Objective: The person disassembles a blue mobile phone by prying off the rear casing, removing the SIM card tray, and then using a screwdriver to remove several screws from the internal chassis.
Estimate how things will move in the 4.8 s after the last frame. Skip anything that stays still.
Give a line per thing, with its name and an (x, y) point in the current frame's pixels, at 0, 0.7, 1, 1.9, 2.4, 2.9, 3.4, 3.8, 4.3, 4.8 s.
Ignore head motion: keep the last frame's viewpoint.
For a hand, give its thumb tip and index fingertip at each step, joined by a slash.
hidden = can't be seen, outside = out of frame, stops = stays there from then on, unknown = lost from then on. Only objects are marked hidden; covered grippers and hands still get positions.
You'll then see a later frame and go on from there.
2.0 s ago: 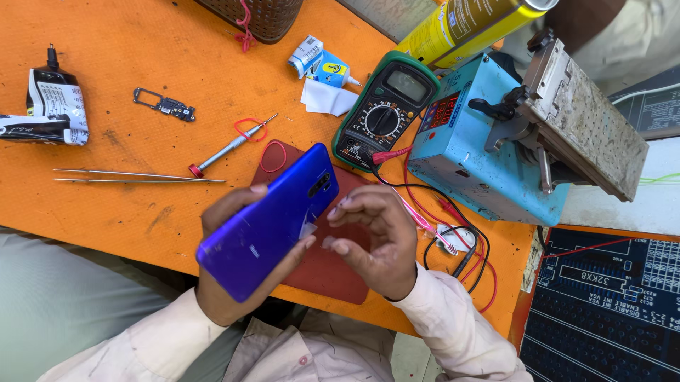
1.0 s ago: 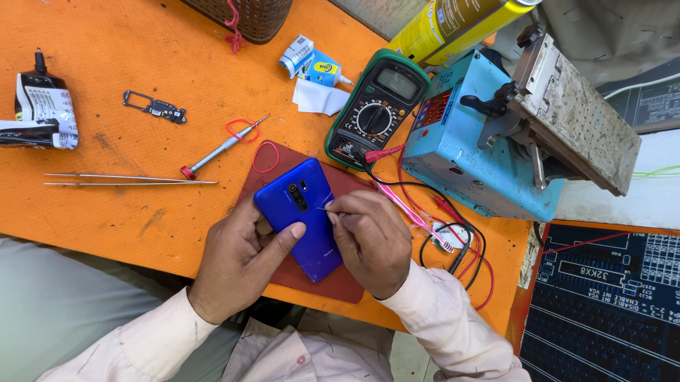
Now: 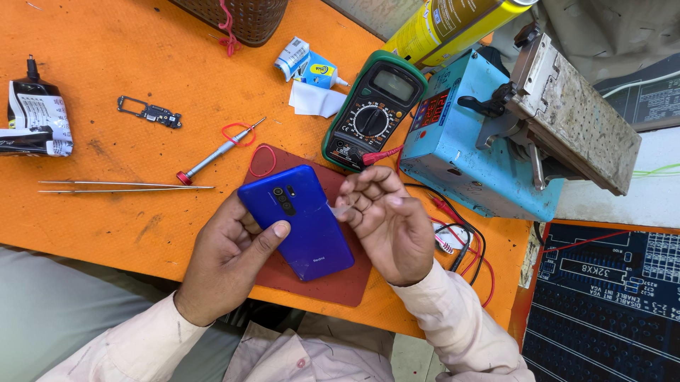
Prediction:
blue mobile phone: (296, 222) (303, 224) (300, 235) (279, 238) (286, 224) (277, 213) (267, 205) (279, 210) (273, 215) (273, 216)
clear plastic film piece: (340, 212) (341, 210) (346, 219) (376, 216) (374, 219) (370, 220) (394, 208) (414, 198) stops
left hand: (284, 228)/(286, 199) (285, 232)/(254, 172) (291, 234)/(260, 163) (286, 249)/(250, 166) (278, 222)/(244, 185) (270, 210)/(229, 188) (255, 210)/(234, 184) (283, 241)/(255, 170) (293, 245)/(299, 223) (291, 246)/(292, 218)
right hand: (392, 196)/(368, 179) (352, 211)/(362, 212) (364, 214)/(372, 210) (371, 201)/(386, 211) (374, 222)/(376, 207) (368, 217)/(370, 203) (369, 209)/(357, 192) (321, 238)/(322, 192) (315, 248)/(317, 230) (320, 255)/(313, 246)

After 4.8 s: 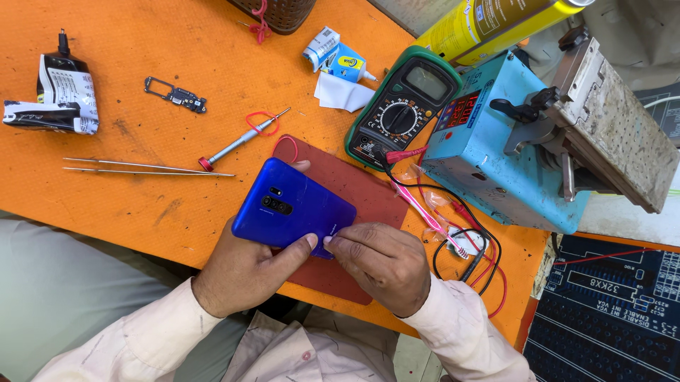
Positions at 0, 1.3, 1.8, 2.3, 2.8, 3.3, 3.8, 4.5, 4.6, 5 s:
blue mobile phone: (293, 209) (296, 209) (286, 198) (271, 205) (330, 198) (319, 241) (318, 244) (318, 240) (317, 238) (314, 236)
clear plastic film piece: hidden hidden (324, 243) (335, 205) (383, 188) (348, 214) (346, 214) (356, 208) (359, 207) (372, 201)
left hand: (310, 240)/(313, 212) (318, 239)/(318, 220) (302, 222)/(284, 161) (294, 234)/(278, 190) (318, 277)/(302, 191) (321, 236)/(322, 201) (322, 239)/(314, 211) (322, 235)/(310, 215) (322, 234)/(312, 207) (315, 227)/(311, 197)
right hand: (338, 252)/(332, 242) (337, 253)/(330, 234) (329, 264)/(344, 256) (353, 225)/(368, 175) (375, 204)/(387, 151) (357, 226)/(359, 177) (342, 226)/(358, 210) (366, 216)/(379, 215) (373, 212)/(385, 211) (390, 199)/(397, 196)

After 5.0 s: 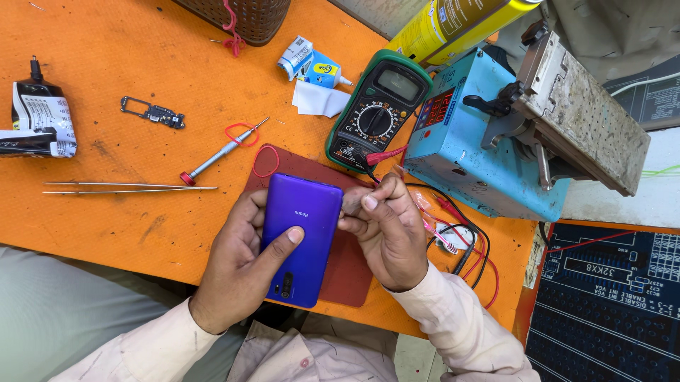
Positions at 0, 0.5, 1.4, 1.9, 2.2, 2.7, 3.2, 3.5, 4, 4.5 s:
clear plastic film piece: (422, 202) hidden hidden hidden hidden (439, 197) (436, 196) (427, 191) (401, 212) (400, 208)
clear plastic film piece: (354, 202) (418, 193) (427, 230) (423, 233) hidden hidden hidden hidden hidden hidden
left hand: (299, 231)/(294, 202) (296, 235)/(274, 176) (300, 238)/(280, 180) stops
right hand: (371, 199)/(378, 195) (428, 193)/(440, 192) (440, 207)/(436, 195) (432, 249)/(424, 225) (438, 239)/(441, 232) (429, 197)/(443, 192) (422, 193)/(442, 194) (422, 194)/(428, 194) (387, 210)/(399, 191) (386, 202)/(390, 194)

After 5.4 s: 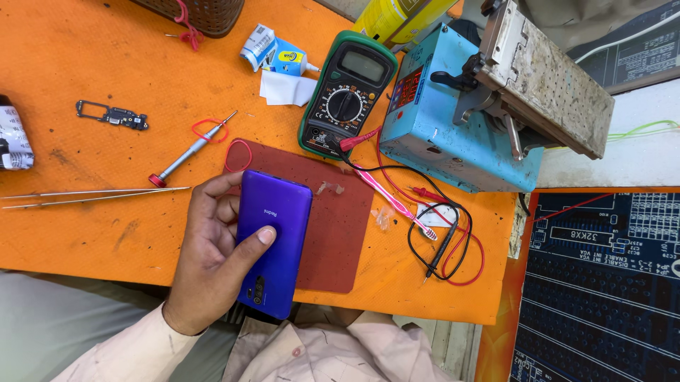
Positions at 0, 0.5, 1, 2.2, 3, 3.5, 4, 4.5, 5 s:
blue mobile phone: (272, 244) (271, 244) (274, 243) (271, 240) (269, 237) (290, 245) (281, 227) (266, 222) (275, 210)
SIM ejector pin on pink string: (192, 37) (192, 37) (192, 37) (192, 37) (192, 37) (192, 37) (192, 37) (192, 37) (181, 22)
left hand: (269, 231)/(247, 177) (268, 232)/(246, 176) (270, 231)/(249, 175) (267, 227)/(245, 172) (272, 229)/(245, 165) (291, 269)/(322, 242) (211, 248)/(220, 214) (228, 237)/(232, 212) (176, 39)/(162, 12)
right hand: (303, 335)/(293, 330) (363, 289)/(362, 268) (370, 217)/(372, 205) (316, 344)/(311, 335) (374, 292)/(382, 272) (340, 285)/(370, 222) (327, 237)/(322, 218) (286, 235)/(285, 210) (282, 222)/(277, 195)

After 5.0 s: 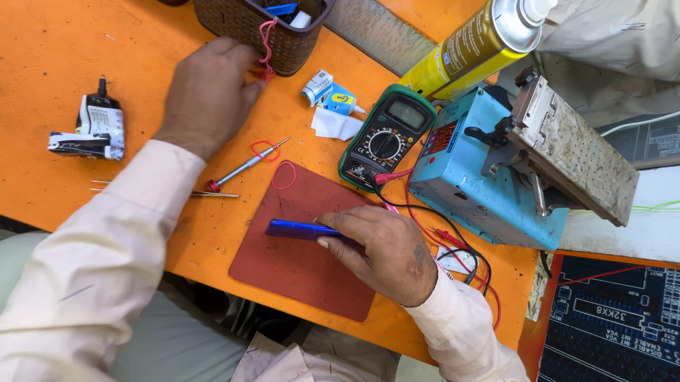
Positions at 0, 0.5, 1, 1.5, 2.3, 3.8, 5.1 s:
blue mobile phone: (319, 232) (318, 229) (317, 230) (320, 231) (320, 232) (296, 207) (293, 211)
SIM ejector pin on pink string: (266, 72) (289, 138) (314, 206) (322, 211) (318, 190) (264, 77) (264, 77)
left hand: (260, 85)/(255, 65) (290, 146)/(290, 125) (304, 222)/(304, 208) (309, 227)/(305, 217) (309, 210)/(307, 196) (299, 240)/(302, 204) (300, 236)/(300, 199)
right hand: (324, 244)/(323, 220) (322, 242)/(319, 218) (323, 243)/(320, 215) (323, 244)/(319, 220) (324, 243)/(322, 215) (347, 243)/(343, 220) (345, 240)/(334, 229)

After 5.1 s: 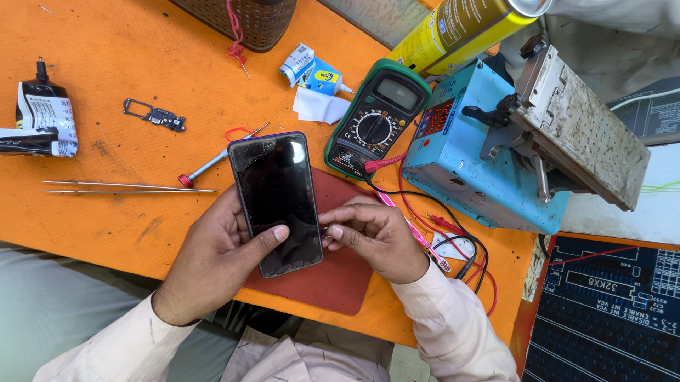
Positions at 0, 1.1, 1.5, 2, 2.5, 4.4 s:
blue mobile phone: (275, 204) (266, 204) (265, 203) (272, 205) (280, 211) (251, 225)
SIM card tray: (324, 229) (331, 214) stops
left hand: (283, 231)/(283, 190) (291, 229)/(264, 163) (299, 225)/(252, 162) (307, 227)/(264, 174) (308, 237)/(273, 181) (264, 209)/(216, 143)
right hand: (334, 231)/(322, 220) (323, 261)/(318, 246) (324, 251)/(325, 238) (325, 250)/(328, 242) (326, 242)/(328, 223) outside

